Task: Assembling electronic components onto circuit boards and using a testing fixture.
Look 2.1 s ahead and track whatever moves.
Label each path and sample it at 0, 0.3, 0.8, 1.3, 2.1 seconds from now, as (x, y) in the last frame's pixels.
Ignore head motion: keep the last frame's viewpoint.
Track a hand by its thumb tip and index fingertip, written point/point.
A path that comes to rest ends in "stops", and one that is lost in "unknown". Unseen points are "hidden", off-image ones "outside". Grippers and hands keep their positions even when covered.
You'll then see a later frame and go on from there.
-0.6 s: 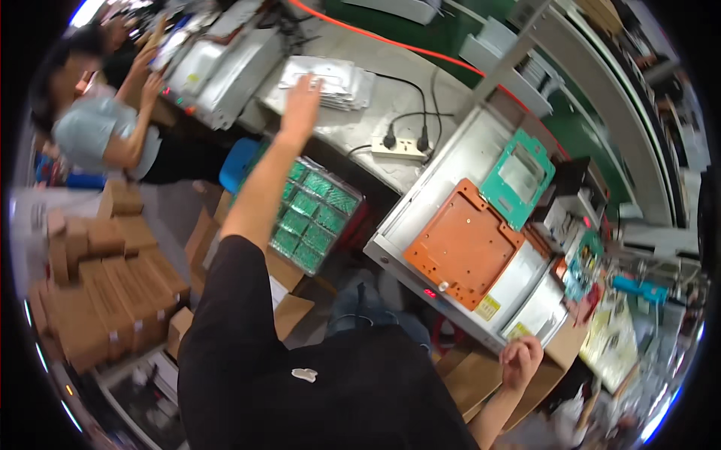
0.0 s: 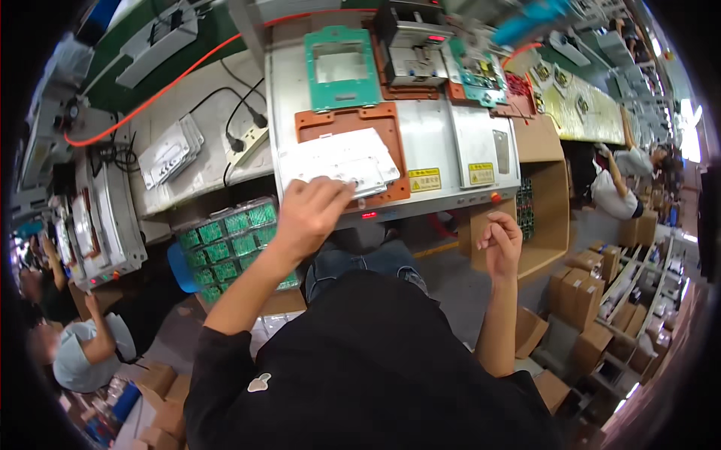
white plastic panel: (340, 163) (381, 153) (403, 150) stops
left hand: (330, 200)/(342, 185) (303, 189)/(310, 172) (224, 175)/(227, 157) (243, 190)/(242, 169) (361, 139)/(359, 131)
right hand: (495, 227)/(490, 216) (513, 238)/(509, 229) (475, 228)/(473, 228) (479, 216)/(485, 212) (389, 125)/(382, 129)

